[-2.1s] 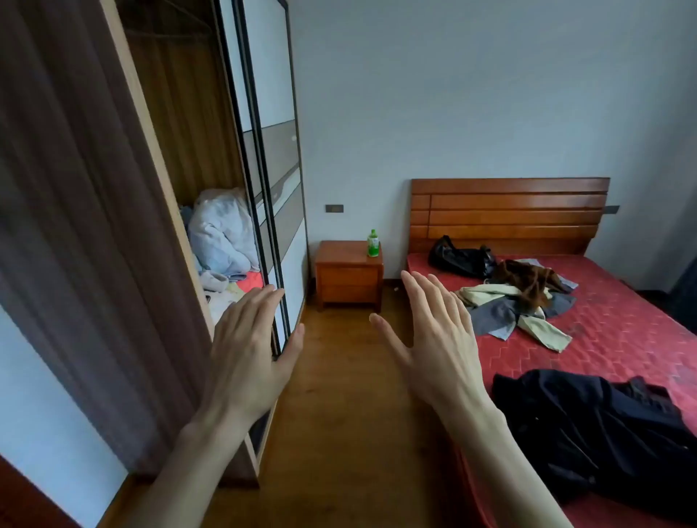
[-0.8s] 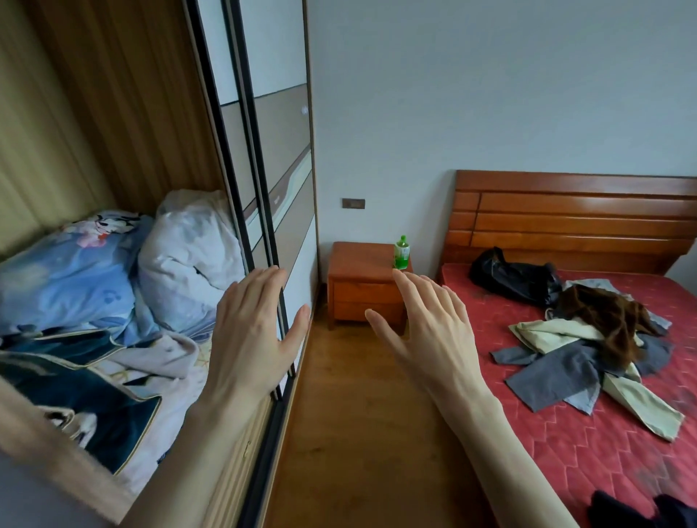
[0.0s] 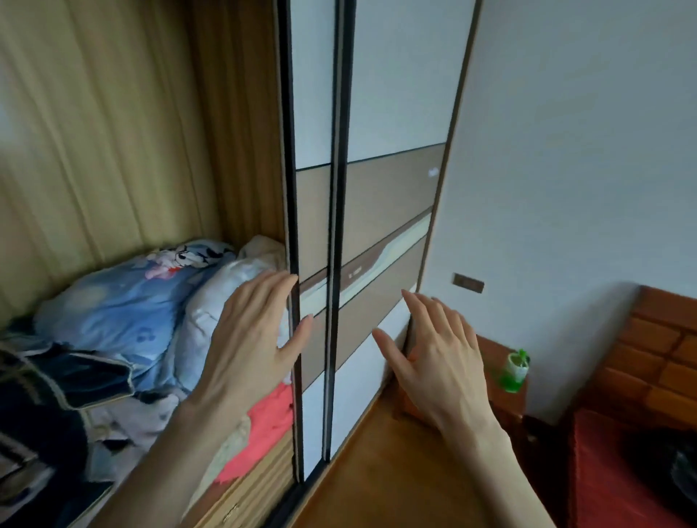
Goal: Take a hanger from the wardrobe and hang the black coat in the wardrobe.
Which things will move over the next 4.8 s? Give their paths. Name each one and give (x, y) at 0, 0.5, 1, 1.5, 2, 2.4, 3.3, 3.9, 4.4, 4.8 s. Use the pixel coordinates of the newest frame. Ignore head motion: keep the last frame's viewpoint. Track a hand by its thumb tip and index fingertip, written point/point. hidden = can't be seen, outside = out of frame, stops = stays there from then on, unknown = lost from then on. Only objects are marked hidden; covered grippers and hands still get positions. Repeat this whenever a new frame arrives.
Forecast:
left hand: (304, 313)/(291, 279) (229, 262)/(205, 233) (82, 183)/(37, 153) outside outside unknown
right hand: (378, 327)/(405, 291) (292, 260)/(305, 236) (162, 181)/(177, 161) (13, 9)/outside outside outside outside outside outside outside

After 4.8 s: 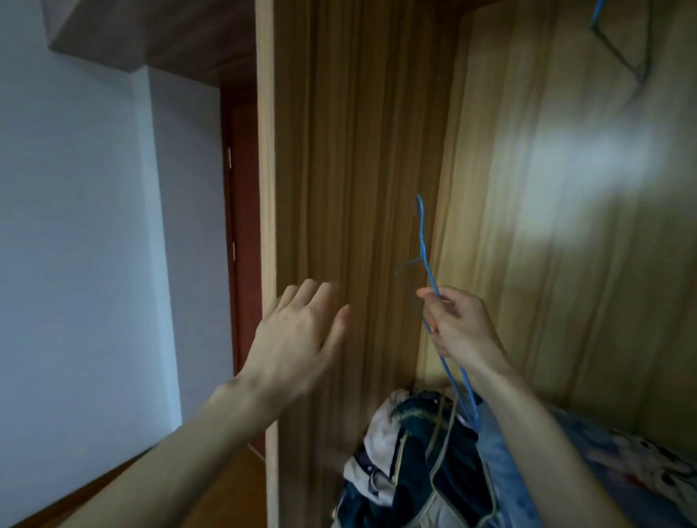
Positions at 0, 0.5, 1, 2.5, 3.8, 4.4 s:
blue wire hanger: (436, 296) (342, 421) outside hidden hidden hidden
left hand: (348, 308)/(340, 293) (143, 467)/(143, 434) outside unknown
right hand: (430, 294)/(417, 298) (349, 443)/(347, 465) outside unknown

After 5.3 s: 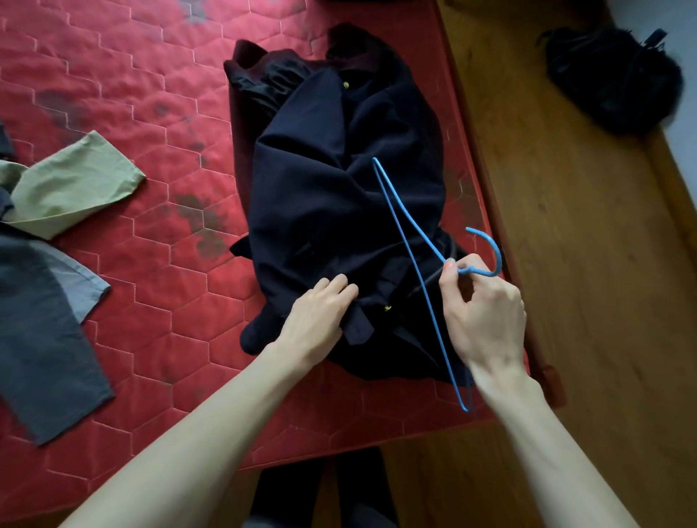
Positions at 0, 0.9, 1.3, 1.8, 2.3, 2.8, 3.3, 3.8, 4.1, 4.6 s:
blue wire hanger: (432, 267) (254, 112) hidden outside outside outside hidden hidden hidden hidden
black coat: (338, 218) (279, 228) (271, 215) (273, 225) (272, 245) (223, 243) (84, 168) (36, 183) (83, 241) (115, 248)
left hand: (329, 317)/(346, 305) outside outside outside outside unknown
right hand: (454, 264)/(455, 283) (228, 174)/(238, 183) unknown

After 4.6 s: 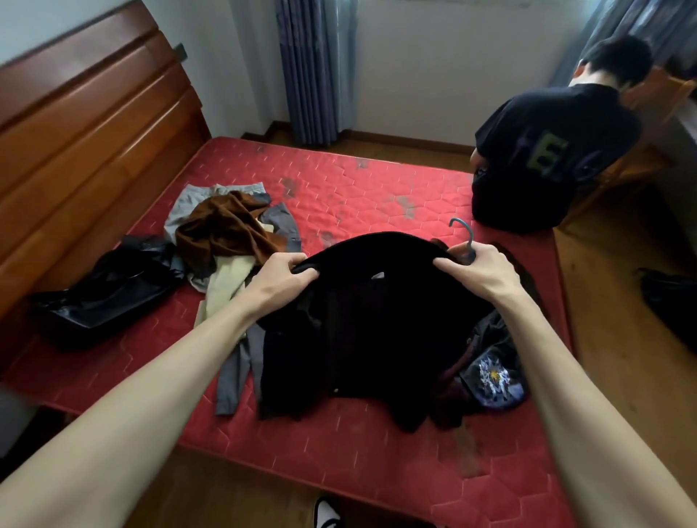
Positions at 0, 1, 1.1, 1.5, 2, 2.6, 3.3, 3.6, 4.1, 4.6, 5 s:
blue wire hanger: (470, 256) (426, 287) (409, 285) (377, 304) (385, 287) (349, 234) (336, 236) (331, 256) (330, 231) (350, 195) (358, 204)
black coat: (365, 327) (352, 339) (353, 339) (349, 346) (355, 343) (331, 321) (334, 324) (351, 320) (343, 299) (339, 289) (349, 295)
left hand: (321, 268)/(318, 277) (330, 251)/(314, 249) (336, 253)/(318, 253) (363, 292)/(351, 285) (352, 265)/(342, 266) (315, 235)/(312, 242) (309, 233)/(304, 245) (295, 244)/(289, 243) (298, 225)/(271, 237) (319, 202)/(290, 212) (319, 207)/(291, 222)
right hand: (435, 260)/(446, 254) (404, 256)/(412, 277) (390, 258)/(401, 279) (372, 264)/(375, 291) (378, 250)/(381, 274) (417, 303)/(471, 301) (391, 291)/(388, 296) (425, 237)/(430, 251) (427, 191)/(440, 199) (408, 212)/(392, 233) (401, 230)/(403, 214)

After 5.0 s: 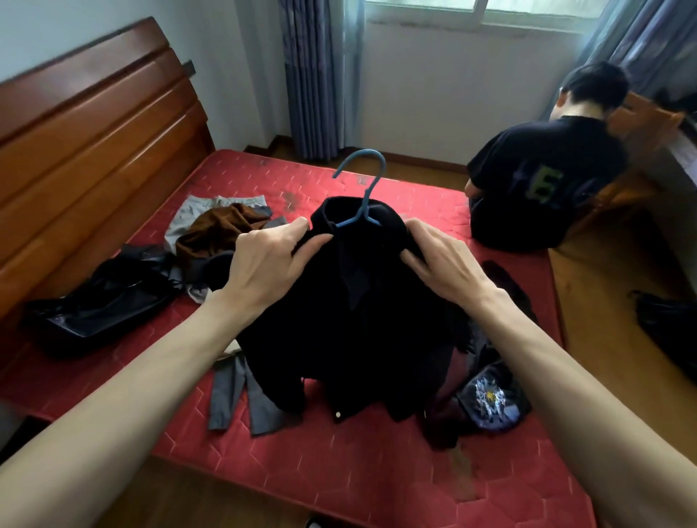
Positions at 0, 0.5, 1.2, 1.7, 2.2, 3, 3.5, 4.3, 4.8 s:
blue wire hanger: (360, 226) (349, 108) (355, 183) (356, 205) (317, 202) outside hidden hidden hidden
black coat: (348, 316) (342, 256) (338, 301) (351, 314) (360, 319) outside hidden hidden hidden
left hand: (322, 230)/(294, 243) (277, 116)/(264, 127) (334, 187)/(319, 179) (353, 194)/(354, 206) (269, 244)/(251, 246) unknown
right hand: (401, 252)/(403, 237) (410, 141)/(410, 138) (375, 204)/(370, 184) (387, 228)/(382, 199) (368, 217)/(362, 203) (83, 386)/(70, 362) unknown

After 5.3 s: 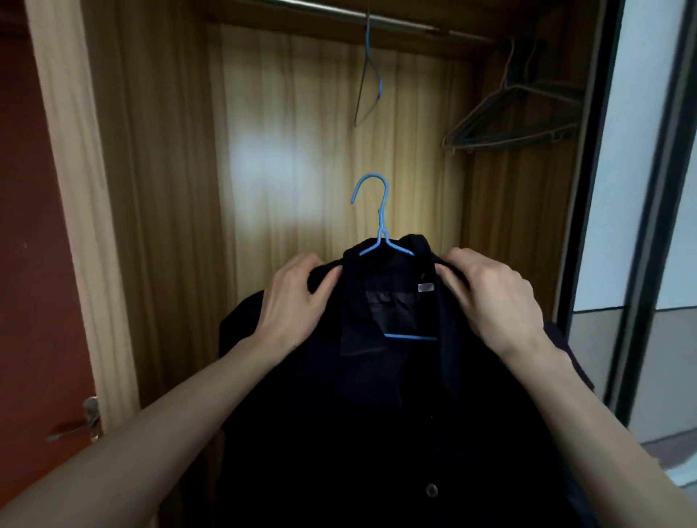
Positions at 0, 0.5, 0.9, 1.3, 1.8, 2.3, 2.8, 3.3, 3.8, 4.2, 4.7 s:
blue wire hanger: (384, 259) (359, 175) (332, 132) (300, 96) (300, 20) (297, 19) (298, 47) (297, 51) (297, 51) (297, 51) hidden
black coat: (387, 403) (343, 306) (328, 271) (318, 248) (334, 192) (335, 183) (326, 196) (310, 208) (319, 244) stops
left hand: (335, 267)/(321, 283) (311, 183)/(299, 199) (284, 146)/(282, 156) (295, 109)/(293, 131) (270, 61)/(272, 68) (276, 59)/(273, 62) (285, 85)/(282, 95) (263, 101)/(260, 100) (268, 162)/(262, 146) (290, 244)/(281, 223) (307, 388)/(304, 356)
right hand: (438, 265)/(440, 271) (398, 178)/(420, 198) (372, 130)/(395, 145) (338, 105)/(343, 112) (345, 25)/(340, 17) (343, 21)/(336, 15) (333, 53)/(332, 47) (315, 98)/(324, 66) (338, 156)/(350, 127) (347, 234)/(363, 198) (374, 381)/(401, 340)

